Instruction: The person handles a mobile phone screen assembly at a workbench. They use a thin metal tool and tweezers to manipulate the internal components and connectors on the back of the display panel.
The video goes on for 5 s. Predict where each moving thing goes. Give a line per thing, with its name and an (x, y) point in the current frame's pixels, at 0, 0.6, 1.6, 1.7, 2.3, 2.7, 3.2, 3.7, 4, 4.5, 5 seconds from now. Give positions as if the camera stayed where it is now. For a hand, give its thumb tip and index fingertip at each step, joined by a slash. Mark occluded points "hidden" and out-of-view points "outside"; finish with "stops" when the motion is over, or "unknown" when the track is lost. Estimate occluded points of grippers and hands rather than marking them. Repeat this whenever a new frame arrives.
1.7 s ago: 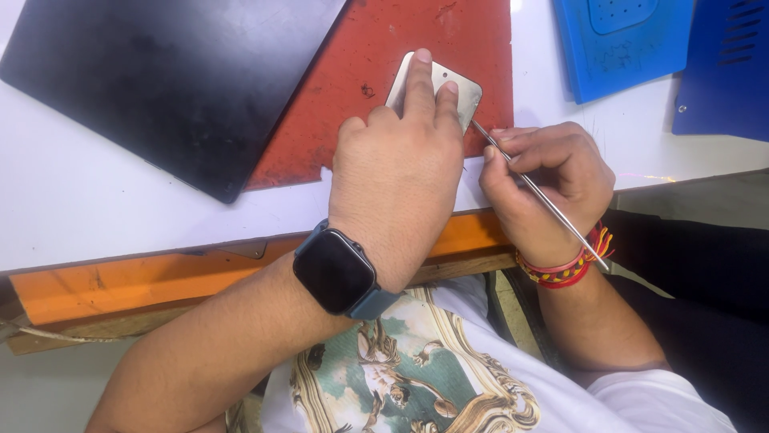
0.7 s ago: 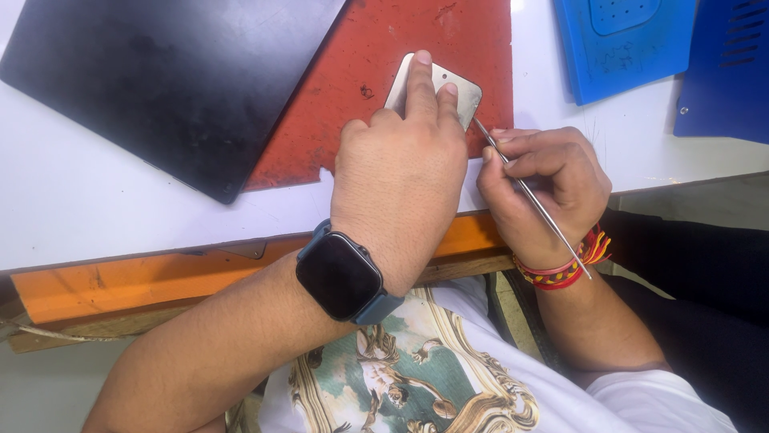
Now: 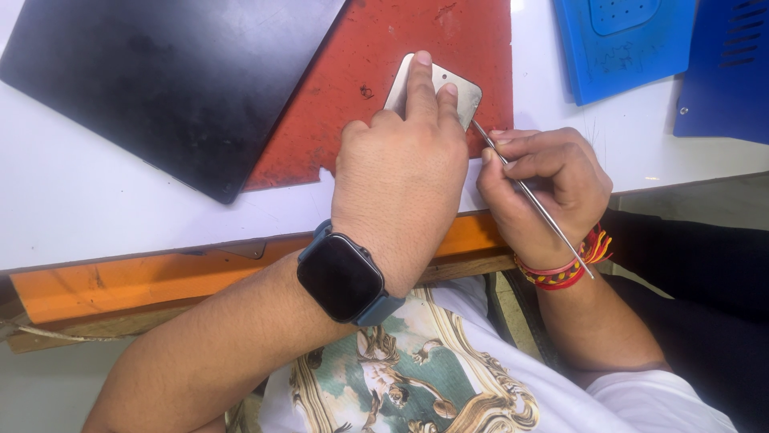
silver-backed phone screen assembly: (408, 136) (406, 137) (367, 140) (365, 140) (365, 143) (365, 142) (363, 142) (367, 144) (376, 144) stops
metal tweezers: (535, 200) (530, 200) (529, 200) (524, 202) (515, 208) (506, 214) (510, 215) (514, 209) (544, 221) (588, 133) (582, 141)
left hand: (428, 145)/(440, 85) (428, 146)/(439, 84) (412, 164)/(432, 92) (412, 164)/(432, 92) (413, 169)/(431, 94) (412, 168)/(430, 93) (414, 168)/(428, 90) (410, 160)/(426, 89) (416, 158)/(427, 85) (415, 161)/(428, 87) (416, 165)/(430, 91)
right hand: (489, 148)/(514, 169) (487, 149)/(513, 166) (478, 157)/(505, 172) (474, 162)/(502, 176) (466, 168)/(493, 183) (455, 174)/(486, 187) (460, 177)/(493, 188) (463, 172)/(498, 179) (484, 180)/(517, 184) (507, 156)/(553, 126) (502, 152)/(545, 136)

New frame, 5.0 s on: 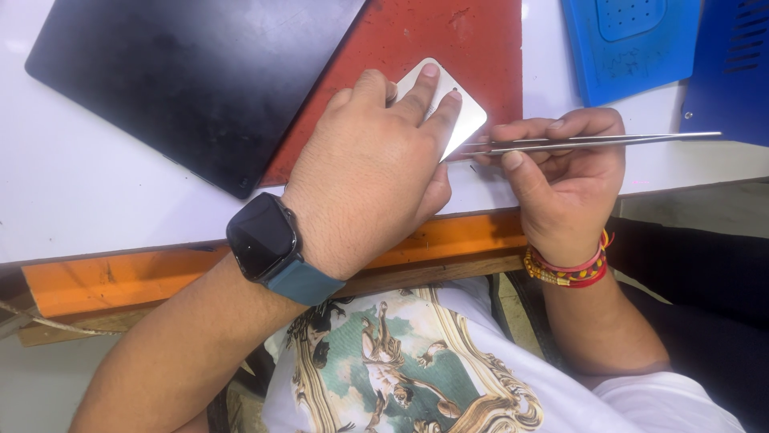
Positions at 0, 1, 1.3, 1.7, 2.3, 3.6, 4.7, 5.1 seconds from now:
metal tweezers: (591, 141) (597, 172) (607, 181) (606, 177) (607, 176) (597, 198) (563, 215) (562, 217)
right hand: (513, 152)/(555, 136) (511, 163)/(565, 152) (519, 165)/(569, 152) (531, 164)/(555, 154) (531, 163)/(557, 153) (506, 169)/(564, 158) (489, 176)/(541, 171) (489, 178)/(539, 174)

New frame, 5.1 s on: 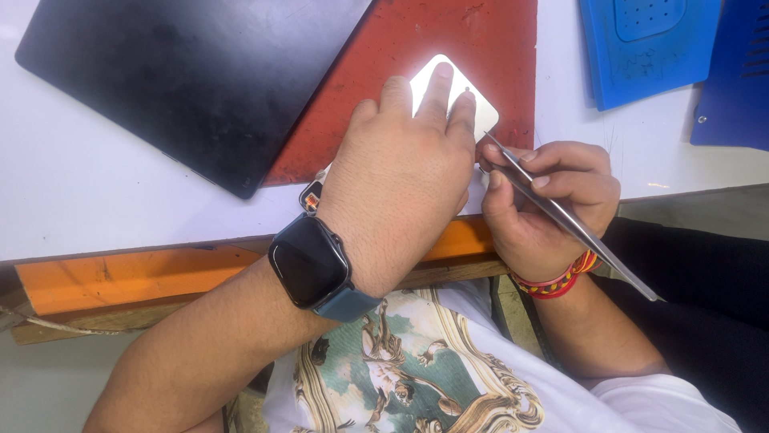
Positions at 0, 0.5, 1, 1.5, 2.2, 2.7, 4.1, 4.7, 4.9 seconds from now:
silver-backed phone screen assembly: (402, 148) (402, 148) (402, 146) (400, 147) (406, 140) (406, 140) (417, 150) stops
metal tweezers: (568, 218) (567, 220) (566, 217) (589, 215) (612, 149) (614, 151) (565, 73) stops
left hand: (442, 158)/(454, 90) (441, 157)/(455, 89) (440, 158)/(454, 88) (438, 157)/(453, 92) (445, 171)/(452, 95) (444, 173)/(455, 96) (459, 176)/(473, 96) stops
right hand: (495, 177)/(546, 174) (493, 179)/(546, 177) (492, 174)/(542, 175) (508, 177)/(563, 171) (550, 147)/(595, 138) (552, 147)/(597, 139) (569, 115)/(599, 80) (494, 159)/(512, 153) (484, 165)/(501, 159)

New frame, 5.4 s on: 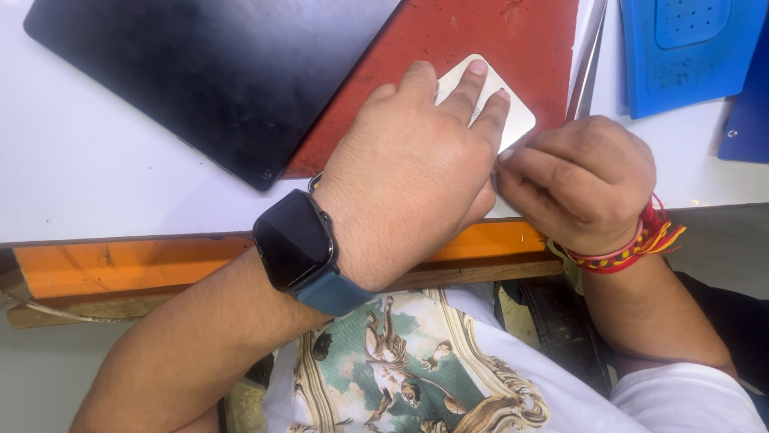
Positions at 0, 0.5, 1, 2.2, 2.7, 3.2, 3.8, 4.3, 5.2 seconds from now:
metal tweezers: (586, 70) (586, 70) (586, 70) (586, 70) (586, 70) (586, 70) (586, 70) (603, 70) (643, 180)
left hand: (470, 173)/(487, 96) (469, 175)/(485, 96) (471, 182)/(485, 96) (463, 175)/(481, 92) (384, 342)/(406, 303) (275, 255)/(271, 252) (270, 256)/(268, 257) (313, 297)/(304, 287) (387, 216)/(357, 185)
right hand: (501, 160)/(518, 156) (498, 158)/(513, 157) (501, 157)/(516, 155) (525, 133)/(538, 135) (570, 124)/(582, 131) (581, 119)/(596, 127) (595, 105)/(608, 107) (590, 102)/(612, 85) (665, 180)/(644, 169)

